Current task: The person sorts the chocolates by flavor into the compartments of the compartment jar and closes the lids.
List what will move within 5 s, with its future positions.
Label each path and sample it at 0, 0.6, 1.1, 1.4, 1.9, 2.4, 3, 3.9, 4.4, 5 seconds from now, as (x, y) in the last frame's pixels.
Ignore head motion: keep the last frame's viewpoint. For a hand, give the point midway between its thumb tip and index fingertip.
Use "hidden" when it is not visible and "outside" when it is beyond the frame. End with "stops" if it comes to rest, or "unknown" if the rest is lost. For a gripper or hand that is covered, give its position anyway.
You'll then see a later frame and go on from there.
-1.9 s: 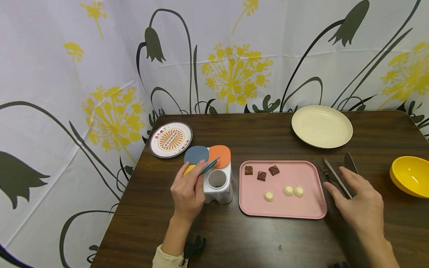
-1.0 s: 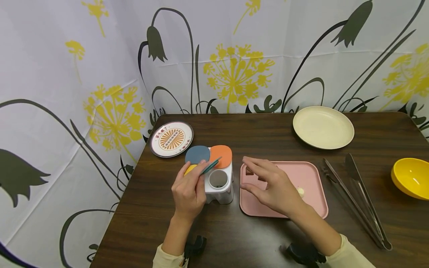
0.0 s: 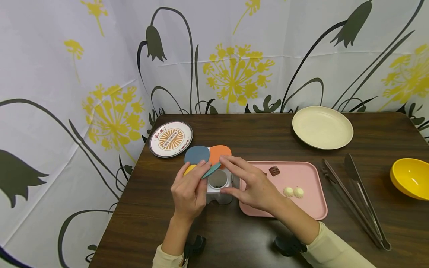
left hand: (199, 170) (204, 177) (203, 175) (203, 175) (204, 176) (204, 176) (203, 176) (203, 183) (207, 190) (213, 187)
right hand: (213, 175) (214, 179) (212, 186) (211, 187) (212, 186) (212, 187) (212, 187) (221, 175) (223, 169) (218, 188)

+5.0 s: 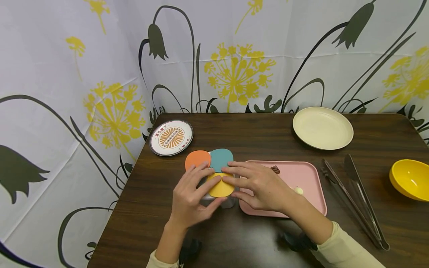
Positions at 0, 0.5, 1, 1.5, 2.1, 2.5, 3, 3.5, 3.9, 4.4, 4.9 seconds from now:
left hand: (214, 185) (214, 184) (213, 184) (211, 180) (206, 173) stops
right hand: (219, 187) (218, 185) (219, 184) (217, 179) (222, 172) (225, 175) (278, 169) (341, 182) (344, 188) (345, 189) (341, 190)

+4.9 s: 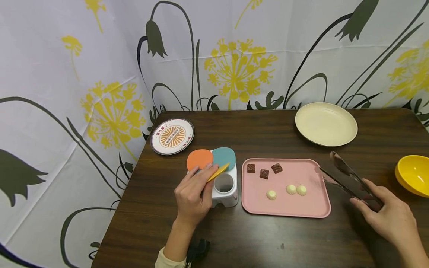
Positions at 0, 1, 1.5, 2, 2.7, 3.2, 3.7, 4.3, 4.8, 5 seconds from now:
metal tongs: (361, 193) (341, 203) (342, 202) (341, 197) (287, 179) (263, 182) (262, 183) (276, 183) (318, 188) (326, 194)
round white chocolate: (302, 190) (302, 190) (301, 190) (299, 184) (245, 177) (226, 183) (226, 184) hidden hidden hidden
right hand: (345, 188) (324, 200) (325, 199) (325, 195) (278, 181) (256, 184) (255, 183) (266, 184) (305, 189) (312, 193)

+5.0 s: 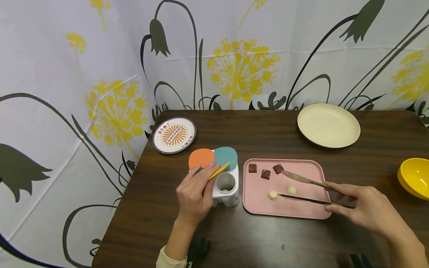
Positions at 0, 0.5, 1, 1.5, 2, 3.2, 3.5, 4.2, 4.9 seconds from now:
metal tongs: (328, 195) (333, 198) (333, 197) (333, 195) (319, 188) (269, 186) (270, 186) (292, 184) (314, 199)
round white chocolate: (292, 190) (292, 190) (291, 189) (291, 185) (273, 178) (227, 184) (230, 185) hidden hidden
right hand: (313, 194) (314, 196) (315, 196) (317, 194) (307, 190) (259, 188) (260, 187) (281, 186) (296, 198)

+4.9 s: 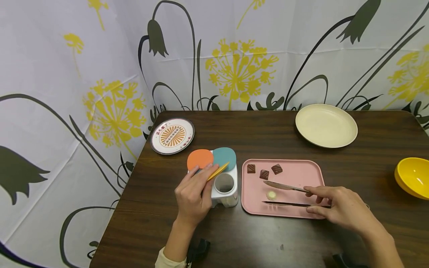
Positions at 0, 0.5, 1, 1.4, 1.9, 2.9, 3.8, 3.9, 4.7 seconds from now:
metal tongs: (312, 199) (310, 199) (310, 197) (312, 192) (293, 186) (267, 188) (286, 191) (290, 191) (363, 197)
round white chocolate: (271, 195) (271, 195) (271, 192) (270, 186) (250, 180) (226, 185) hidden hidden hidden
right hand: (294, 199) (293, 198) (294, 197) (297, 193) (285, 189) (259, 188) (278, 189) (282, 190) (347, 191)

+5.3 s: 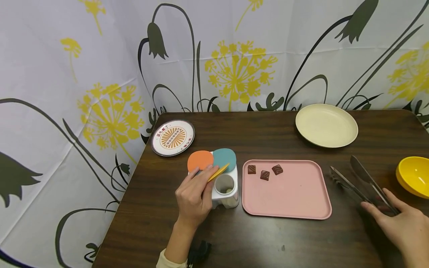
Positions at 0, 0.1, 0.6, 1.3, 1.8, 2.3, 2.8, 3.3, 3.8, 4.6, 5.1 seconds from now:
right hand: (365, 194) (365, 194) (363, 195) (363, 196) (364, 185) (288, 179) (232, 180) (219, 180) (220, 181) (221, 190) (220, 194)

